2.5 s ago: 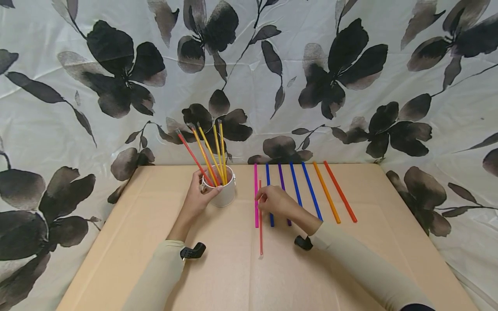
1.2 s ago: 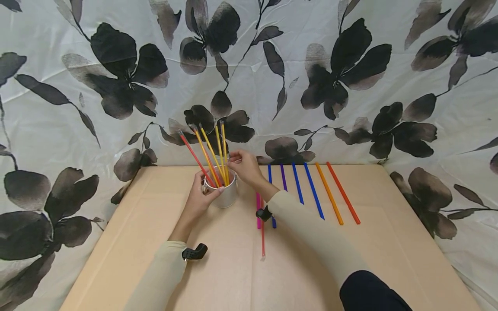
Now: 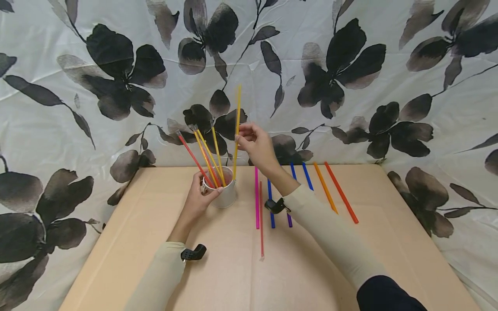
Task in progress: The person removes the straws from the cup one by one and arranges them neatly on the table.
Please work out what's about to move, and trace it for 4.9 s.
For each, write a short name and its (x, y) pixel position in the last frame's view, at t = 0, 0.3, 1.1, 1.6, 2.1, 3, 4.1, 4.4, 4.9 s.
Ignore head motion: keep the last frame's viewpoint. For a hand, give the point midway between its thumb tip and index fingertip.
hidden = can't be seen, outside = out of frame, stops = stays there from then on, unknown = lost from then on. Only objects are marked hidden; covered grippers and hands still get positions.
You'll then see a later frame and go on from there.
yellow wrapped straw: (237, 133) (248, 137) (277, 181) (281, 207) (280, 213) (282, 210) (284, 214) stops
right hand: (234, 133) (246, 137) (274, 173) (276, 192) (275, 201) (276, 202) (249, 171) (236, 165) (223, 164)

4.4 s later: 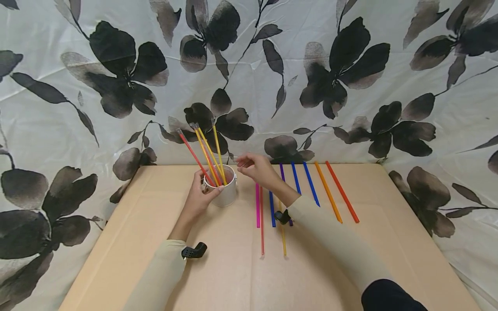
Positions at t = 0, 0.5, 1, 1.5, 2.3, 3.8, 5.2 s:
yellow wrapped straw: (219, 153) (219, 153) (221, 149) (230, 138) (263, 140) (298, 204) (294, 229)
right hand: (235, 166) (222, 165) (220, 163) (226, 144) (259, 142) (293, 201) (286, 215)

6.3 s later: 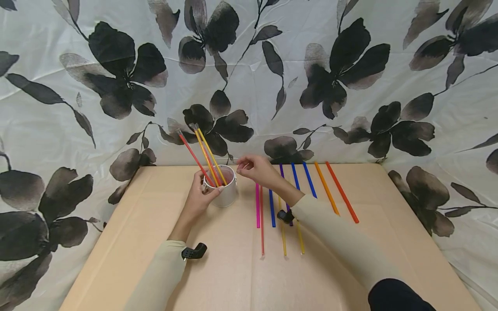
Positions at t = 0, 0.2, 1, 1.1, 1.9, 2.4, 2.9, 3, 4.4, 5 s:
red wrapped straw: (196, 159) (196, 159) (196, 159) (195, 160) (203, 151) (211, 143) (224, 130) (225, 130) (282, 163) (303, 186)
right hand: (235, 168) (226, 167) (204, 174) (204, 175) (205, 168) (209, 155) (223, 144) (226, 144) (279, 164) (300, 184)

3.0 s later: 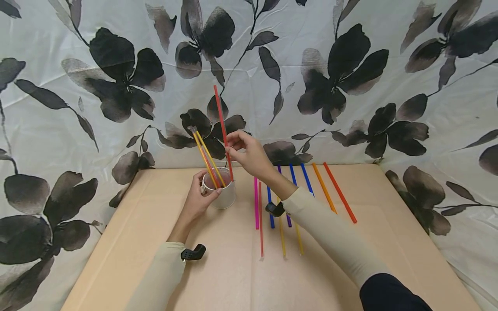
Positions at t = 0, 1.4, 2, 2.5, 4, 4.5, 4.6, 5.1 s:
red wrapped straw: (223, 132) (277, 165) (299, 188) (305, 210) (306, 228) stops
right hand: (224, 145) (277, 165) (298, 185) (303, 205) (302, 224) (303, 224) (303, 223) (301, 212)

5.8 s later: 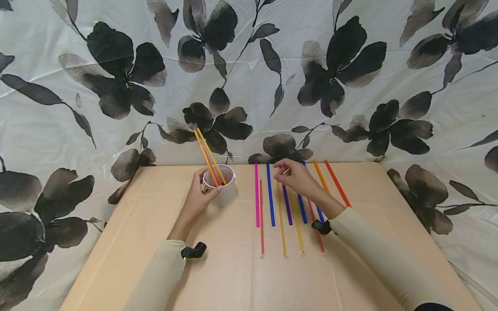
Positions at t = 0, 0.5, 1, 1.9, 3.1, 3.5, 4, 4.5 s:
yellow wrapped straw: (212, 155) (212, 155) (212, 155) (212, 155) (227, 136) (242, 136) (266, 151) (292, 167)
right hand: (273, 172) (253, 164) (237, 159) (217, 160) (224, 137) (239, 135) (263, 148) (288, 163)

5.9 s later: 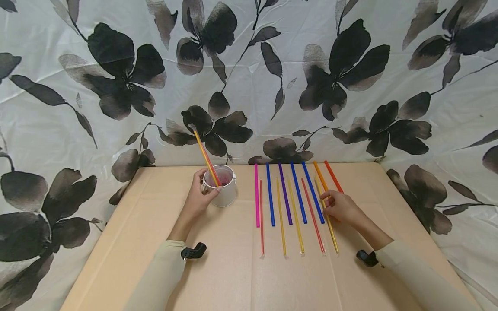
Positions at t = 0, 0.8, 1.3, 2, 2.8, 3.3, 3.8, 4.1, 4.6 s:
yellow wrapped straw: (206, 157) (206, 157) (206, 157) (206, 157) (206, 157) (204, 160) (217, 151) (223, 141) (239, 135)
right hand: (322, 206) (322, 212) (320, 204) (257, 174) (210, 169) (205, 171) (213, 160) (218, 148) (235, 134)

